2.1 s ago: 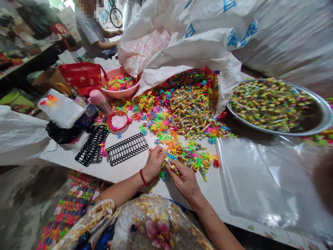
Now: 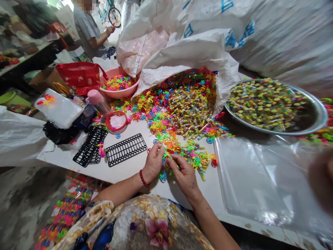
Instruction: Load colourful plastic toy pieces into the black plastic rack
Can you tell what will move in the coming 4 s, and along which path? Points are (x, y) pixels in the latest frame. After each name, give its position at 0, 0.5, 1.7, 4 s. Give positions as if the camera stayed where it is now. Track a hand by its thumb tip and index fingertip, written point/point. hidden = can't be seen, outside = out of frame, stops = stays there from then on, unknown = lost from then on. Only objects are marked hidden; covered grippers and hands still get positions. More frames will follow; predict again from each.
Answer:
striped toy stick with green piece: (167, 156) (174, 167) hidden hidden
left hand: (165, 147)/(164, 152) (154, 149)/(156, 154) (155, 145)/(155, 142) unknown
right hand: (169, 159)/(166, 157) (178, 171)/(176, 167) (192, 132)/(194, 125) (179, 168)/(179, 163)

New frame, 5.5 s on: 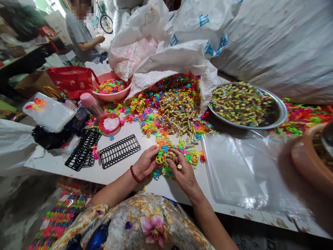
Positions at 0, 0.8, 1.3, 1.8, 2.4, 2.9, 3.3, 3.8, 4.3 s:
striped toy stick with yellow cap: (179, 167) (180, 168) (177, 174) (181, 169) (171, 160) (170, 151) (167, 152) (166, 154) (168, 158)
red plastic toy ring: hidden hidden hidden hidden (148, 136) (151, 146) (156, 150) hidden hidden
right hand: (168, 159)/(167, 151) (167, 160)/(165, 161) (167, 166)/(165, 163) (174, 163)/(173, 157) (166, 161)/(164, 162) (168, 152)/(165, 147) (167, 155)/(164, 149) (167, 156)/(166, 151) (166, 158)/(166, 155)

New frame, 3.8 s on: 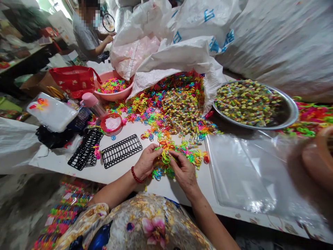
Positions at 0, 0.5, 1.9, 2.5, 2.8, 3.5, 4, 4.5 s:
blue and yellow toy piece: hidden hidden (148, 135) (147, 136) (159, 146) (156, 150) (160, 154) (162, 150)
striped toy stick: hidden hidden (187, 138) (182, 136) (166, 150) (164, 152) (165, 154) (160, 155)
left hand: (164, 149)/(161, 149) (164, 148)/(161, 151) (147, 138)/(147, 135) (151, 138)/(149, 140) (163, 146)/(164, 146) (156, 140)/(156, 146) (161, 144)/(160, 151) (160, 145)/(157, 153)
right hand: (169, 157)/(168, 152) (168, 159)/(168, 156) (186, 139)/(187, 139) (181, 138)/(180, 136) (164, 152)/(161, 144) (164, 153)/(162, 149) (164, 153)/(164, 154) (162, 158)/(158, 158)

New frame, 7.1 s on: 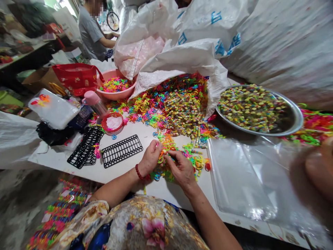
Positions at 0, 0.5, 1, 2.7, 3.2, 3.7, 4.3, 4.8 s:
orange plastic toy piece: (162, 154) (163, 161) (165, 163) hidden hidden hidden hidden hidden
green and blue toy piece: hidden hidden hidden (154, 138) (163, 153) (165, 156) (167, 153) (168, 157)
left hand: (165, 143)/(162, 148) (166, 148)/(163, 155) (169, 152)/(165, 158) (158, 144)/(153, 140) (171, 161)/(168, 153) (166, 157)/(161, 155) (165, 154)/(158, 149) (173, 157)/(168, 153)
right hand: (166, 156)/(164, 154) (166, 165)/(162, 162) (169, 169)/(165, 167) (179, 152)/(178, 150) unknown

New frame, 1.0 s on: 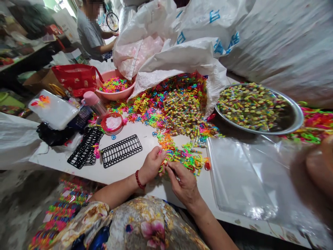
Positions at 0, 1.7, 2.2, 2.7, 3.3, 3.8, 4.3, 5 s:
green and blue toy piece: hidden (153, 138) (162, 152) (164, 155) (165, 152) (166, 156) (166, 153) (166, 160)
left hand: (168, 151)/(164, 157) (157, 143)/(152, 140) (169, 160)/(166, 152) (165, 156)/(160, 154) (164, 153)/(157, 149) (171, 156)/(167, 153) (166, 148)/(165, 147) (167, 150)/(166, 150)
right hand: (168, 169)/(164, 167) (177, 151)/(177, 150) unknown

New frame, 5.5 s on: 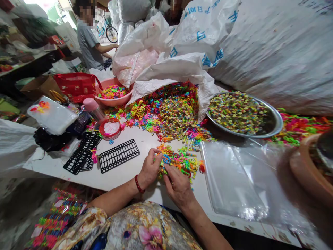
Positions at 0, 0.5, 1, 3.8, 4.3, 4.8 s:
striped toy stick: hidden hidden hidden hidden (171, 137) (178, 139)
left hand: (163, 153)/(162, 154) (163, 141)/(162, 137) (160, 143)/(157, 143) (153, 134)/(150, 132) (146, 140)/(146, 139) (144, 143)/(143, 137)
right hand: (166, 173)/(159, 164) (192, 169)/(190, 162) (180, 159)/(176, 154) (168, 142)/(169, 141) (174, 143)/(173, 143) (181, 135)/(179, 139)

